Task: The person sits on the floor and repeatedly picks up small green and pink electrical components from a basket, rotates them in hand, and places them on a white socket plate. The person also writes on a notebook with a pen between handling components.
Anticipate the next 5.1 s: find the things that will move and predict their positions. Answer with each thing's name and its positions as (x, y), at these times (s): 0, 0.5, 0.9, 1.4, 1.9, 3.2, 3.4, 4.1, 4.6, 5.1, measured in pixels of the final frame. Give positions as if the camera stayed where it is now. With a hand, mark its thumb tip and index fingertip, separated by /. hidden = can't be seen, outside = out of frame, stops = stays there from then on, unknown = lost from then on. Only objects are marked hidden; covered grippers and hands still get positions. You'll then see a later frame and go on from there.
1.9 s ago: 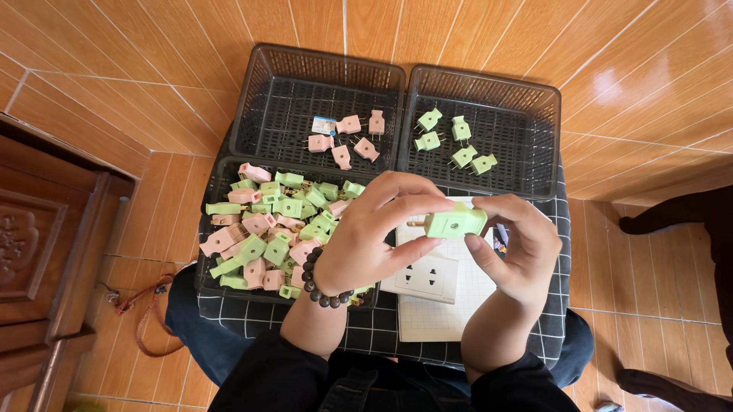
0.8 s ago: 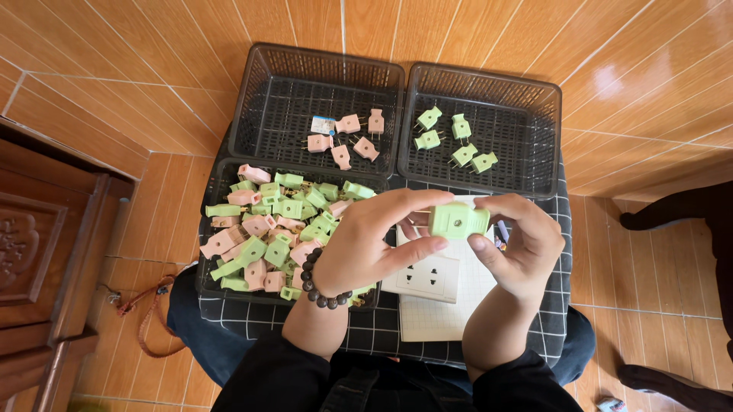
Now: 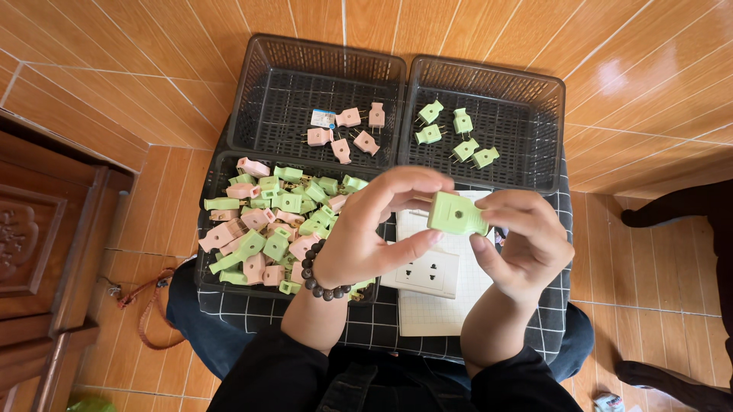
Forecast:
green plug: (458, 214) (454, 230) (468, 222) (459, 220) (466, 223) (452, 217) (450, 214) (460, 221) (466, 220) (467, 222)
left hand: (440, 233)/(445, 189) (454, 239)/(470, 216) (446, 240)/(454, 198) (440, 222)/(458, 201) (444, 240)/(450, 196) (432, 223)/(437, 189) (432, 225)/(438, 180) (446, 235)/(457, 208) (440, 227)/(455, 196) (455, 237)/(460, 185)
right hand: (468, 234)/(480, 217) (451, 216)/(461, 187) (477, 236)/(491, 205) (462, 243)/(482, 233) (477, 236)/(497, 211) (466, 240)/(491, 211) (464, 238)/(499, 203) (465, 225)/(489, 191) (475, 237)/(498, 219) (478, 237)/(497, 222)

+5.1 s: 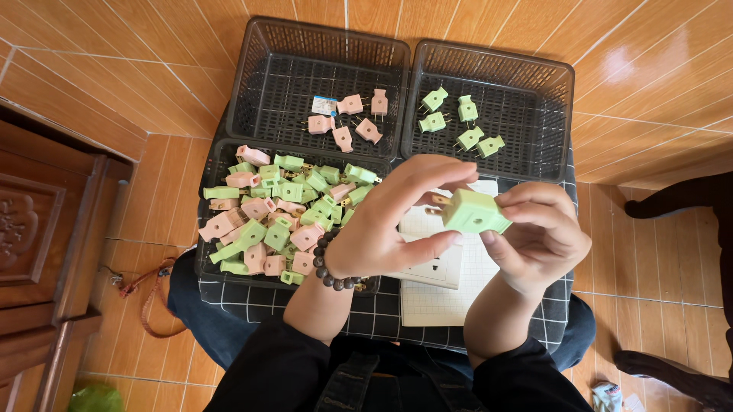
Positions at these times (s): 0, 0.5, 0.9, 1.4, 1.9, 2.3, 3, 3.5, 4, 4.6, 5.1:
green plug: (474, 213) (468, 215) (464, 211) (465, 212) (473, 220) (436, 209) hidden hidden (436, 232) hidden hidden
white socket plate: (425, 263) (425, 263) (425, 263) (425, 263) (425, 263) (425, 263) (435, 246) (435, 244) (431, 246) (416, 236) (416, 233)
left hand: (461, 228)/(469, 174) (466, 227)/(470, 191) (458, 220)/(464, 194) (453, 227)/(458, 192) (468, 244)/(477, 198) (434, 237)/(438, 199) (429, 235)/(423, 243) (424, 227)/(421, 226) (435, 238)/(447, 235) (458, 229)/(460, 224) (442, 233)/(441, 222)
right hand: (485, 228)/(505, 213) (472, 219)/(483, 190) (463, 238)/(490, 197) (477, 238)/(491, 194) (489, 248)/(495, 201) (431, 259)/(453, 189) (422, 265)/(427, 219) (418, 263)/(429, 214) (426, 267)/(435, 220) (431, 273)/(435, 218) (426, 269)/(434, 215)

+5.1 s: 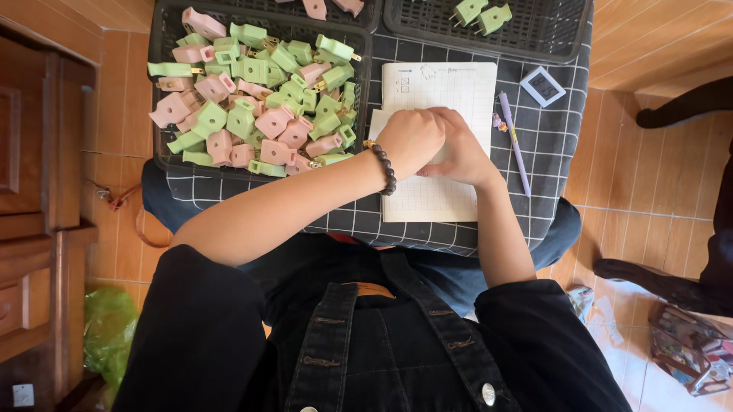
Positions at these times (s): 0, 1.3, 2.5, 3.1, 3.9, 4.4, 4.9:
green plug: hidden hidden outside (455, 1) stops
purple pen: (514, 143) (514, 143) (514, 143) (511, 146) (573, 108) (468, 73) (456, 83)
white socket plate: (399, 137) (398, 143) (408, 143) (405, 144) stops
left hand: (429, 141)/(428, 126) (440, 148)/(442, 148) (450, 14)/outside (428, 258)/(449, 244) (440, 262)/(440, 267) (441, 260)/(445, 263) (440, 258)/(442, 259)
right hand: (408, 176)/(420, 117) (416, 176)/(419, 119) (411, 174)/(414, 113) (499, 160)/(521, 157) (559, 120)/(557, 119) (459, 70)/(438, 70) (415, 103)/(416, 106)

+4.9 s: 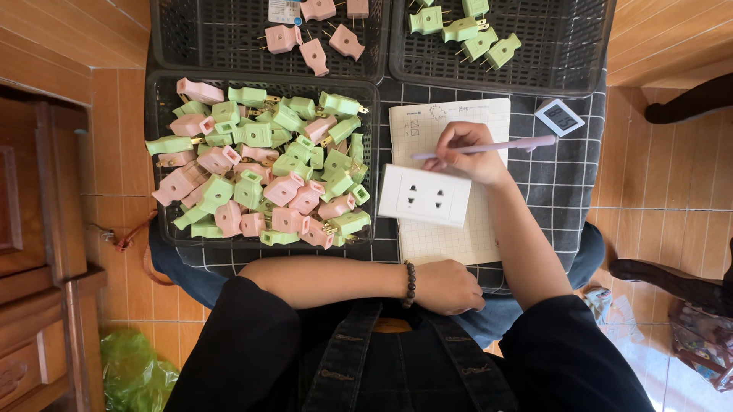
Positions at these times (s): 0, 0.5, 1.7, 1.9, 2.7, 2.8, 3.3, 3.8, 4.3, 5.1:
pink plug: (320, 127) (320, 127) (320, 127) (320, 127) (320, 127) (320, 127) (325, 125) (331, 123) (412, 176) (504, 224)
purple pen: (486, 148) (487, 142) (483, 142) (485, 149) (565, 238) (555, 242) (592, 298) stops
white socket plate: (425, 196) (428, 210) stops
left hand: (468, 303)/(470, 304) (468, 302)/(467, 302) (469, 303)/(467, 303) (470, 303)/(468, 303) (475, 308)/(475, 308) (473, 318)/(474, 317) (329, 151)/(324, 149) (329, 138)/(313, 130) (398, 206)/(398, 149) (485, 257)/(527, 214)
right hand: (433, 152)/(434, 154) (436, 124)/(440, 123) (430, 127)/(437, 137) (432, 128)/(439, 137) (527, 196)/(553, 221) (523, 199)/(547, 221) (533, 223)/(548, 230) (519, 221)/(533, 226) (544, 232)/(589, 189) (512, 223)/(525, 198)

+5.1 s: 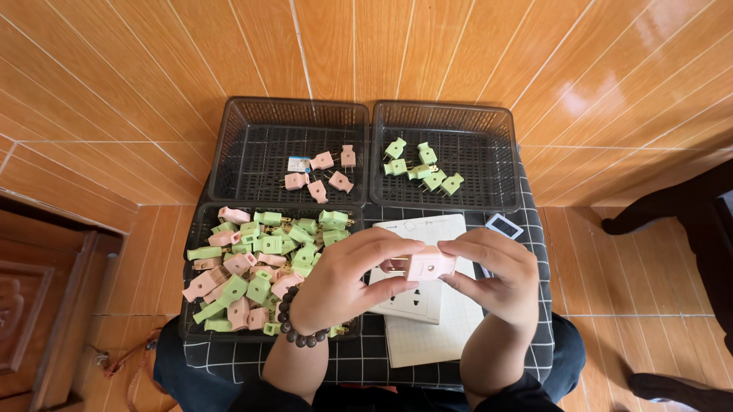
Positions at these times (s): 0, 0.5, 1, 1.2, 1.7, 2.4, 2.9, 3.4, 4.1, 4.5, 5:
pink plug: (431, 265) (426, 256) (430, 260) (430, 260) (433, 257) (422, 254) (421, 249) (425, 236) (443, 257) stops
left hand: (414, 280)/(424, 242) (416, 273)/(413, 238) (420, 264)/(427, 235) (421, 264)/(426, 236) (417, 272)/(417, 236) (424, 263)/(428, 237) (421, 261)/(426, 230) (415, 246)/(420, 214) (417, 266)/(419, 232) (418, 273)/(418, 240) (424, 277)/(409, 266)
right hand: (437, 266)/(439, 246) (438, 272)/(435, 248) (426, 285)/(436, 256) (431, 283)/(441, 256) (441, 273)/(446, 239) (428, 253)/(422, 226) (422, 259)/(428, 226) (415, 230)/(444, 224) (434, 273)/(455, 239) (442, 273)/(457, 237) (438, 282)/(444, 244)

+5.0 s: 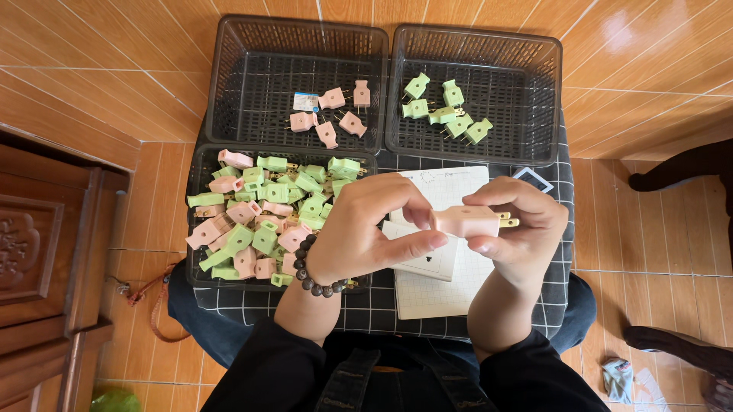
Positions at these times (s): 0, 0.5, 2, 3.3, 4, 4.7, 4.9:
pink plug: (467, 222) (456, 213) (460, 210) (458, 203) (446, 223) stops
left hand: (449, 241)/(431, 226) (434, 208)/(447, 178) (435, 222)/(439, 193) (431, 212)/(430, 179) (446, 236)/(449, 201) (441, 244)/(439, 198) (444, 245)/(440, 198)
right hand: (463, 245)/(472, 200) (452, 238)/(476, 204) (465, 233)/(478, 187) (464, 212)/(484, 187) (461, 222)/(457, 180) (466, 240)/(481, 205) (462, 244)/(475, 213)

